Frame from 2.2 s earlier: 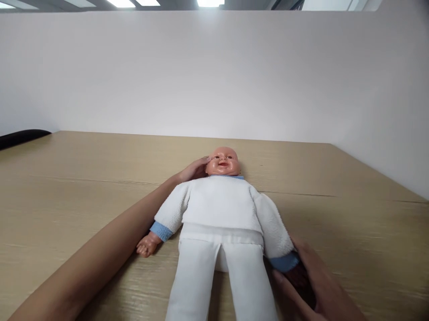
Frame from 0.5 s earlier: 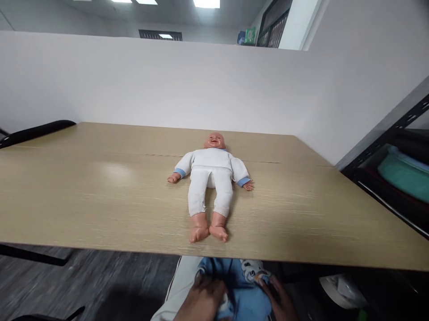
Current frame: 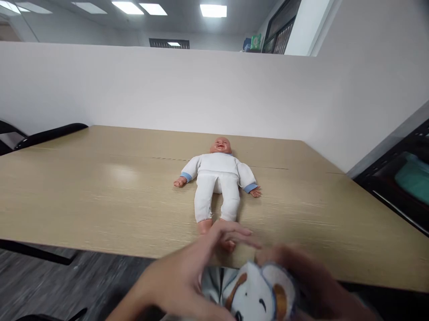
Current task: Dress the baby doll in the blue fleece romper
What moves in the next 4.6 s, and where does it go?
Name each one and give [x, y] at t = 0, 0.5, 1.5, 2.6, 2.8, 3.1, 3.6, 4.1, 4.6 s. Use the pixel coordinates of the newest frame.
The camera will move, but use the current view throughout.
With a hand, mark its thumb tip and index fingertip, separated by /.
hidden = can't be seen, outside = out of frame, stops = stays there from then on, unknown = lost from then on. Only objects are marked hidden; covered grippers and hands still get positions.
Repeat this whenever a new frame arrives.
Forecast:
blue fleece romper: [253, 299] [232, 214] [227, 184] [233, 178] [234, 187] [227, 211] [221, 219] [220, 204] [208, 225]
left hand: outside/[249, 248] [222, 186]/[228, 178] [214, 165]/[212, 164] [199, 174]/[205, 166] [205, 184]/[209, 181] [209, 227]/[216, 211] [215, 215]/[212, 211] [205, 196]/[200, 194] [198, 225]/[202, 214]
right hand: [265, 300]/[256, 267] [266, 208]/[248, 195] [236, 182]/[221, 177] [243, 174]/[229, 182] [256, 191]/[245, 196] [231, 227]/[216, 204] [224, 212]/[224, 214] [219, 191]/[223, 196] [216, 219]/[215, 216]

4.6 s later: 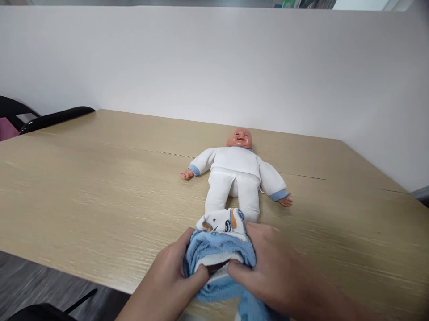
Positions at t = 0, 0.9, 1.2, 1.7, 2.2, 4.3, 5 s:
blue fleece romper: [221, 256] [225, 242] [229, 228] [243, 234] [251, 235] [257, 231] [262, 242]
left hand: [209, 263]/[214, 243] [205, 232]/[205, 222] [206, 215]/[208, 218] [221, 223]/[219, 181] [252, 231]/[259, 215] [236, 249]/[262, 240] [263, 231]/[263, 231]
right hand: [234, 259]/[233, 256] [233, 247]/[221, 234] [233, 233]/[227, 214] [257, 234]/[247, 213] [272, 239]/[263, 219] [291, 225]/[264, 233] [264, 240]/[259, 222]

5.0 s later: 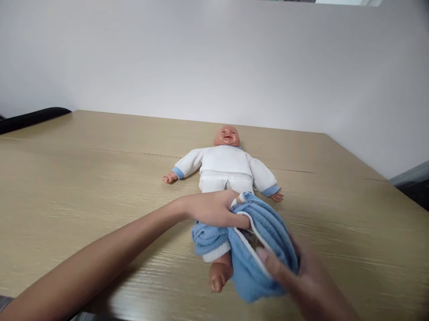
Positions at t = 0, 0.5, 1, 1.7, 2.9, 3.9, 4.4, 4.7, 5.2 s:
baby doll: [227, 172] [227, 172] [226, 174] [228, 174] [226, 177] [226, 177] [226, 177] [226, 178] [227, 181]
blue fleece romper: [251, 243] [249, 261] [255, 267] [253, 267] [231, 224] [230, 226] [229, 222] stops
left hand: [252, 230]/[252, 230] [238, 253]/[240, 231] [240, 259]/[240, 231] [246, 261]/[253, 225] [216, 208]/[210, 207] [204, 202]/[217, 196] [205, 191]/[207, 192] [209, 194]/[213, 195] [203, 192]/[203, 190]

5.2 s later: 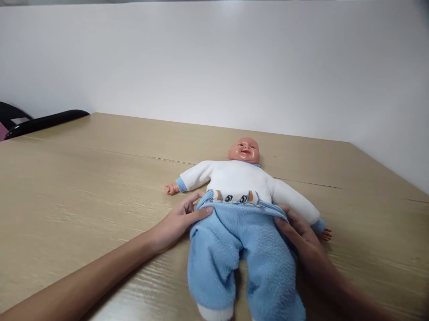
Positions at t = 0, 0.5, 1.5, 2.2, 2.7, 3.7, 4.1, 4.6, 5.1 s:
baby doll: [241, 194] [239, 197] [238, 197] [237, 199] [237, 202] [237, 200] [239, 203] stops
blue fleece romper: [242, 243] [237, 226] [235, 233] [234, 235] [232, 229] [232, 228] [238, 230] stops
left hand: [213, 207]/[213, 203] [221, 182]/[217, 181] [212, 185]/[214, 188] [205, 204]/[208, 199] [212, 187]/[217, 190] [207, 180]/[206, 184] [212, 185]/[215, 181] [209, 183]/[208, 188] [212, 181]/[211, 185]
right hand: [274, 216]/[269, 218] [265, 191]/[266, 197] [274, 195]/[263, 197] [272, 236]/[261, 208] [276, 217]/[273, 212] [275, 201]/[265, 199] [273, 197]/[268, 188] [285, 195]/[280, 202] [277, 194]/[279, 201]

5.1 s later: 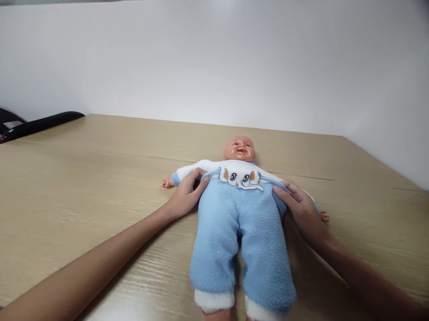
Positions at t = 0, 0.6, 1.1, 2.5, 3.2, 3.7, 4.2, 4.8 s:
left hand: [210, 177]/[210, 181] [206, 173]/[204, 173] [207, 179]/[206, 179] [198, 167]/[197, 172] [215, 154]/[214, 159] unknown
right hand: [274, 187]/[275, 194] [253, 151]/[248, 163] [199, 176]/[198, 179] [221, 168]/[223, 169] [239, 160]/[235, 161] [239, 160]/[238, 162] [240, 159]/[242, 161] [266, 182]/[267, 182]

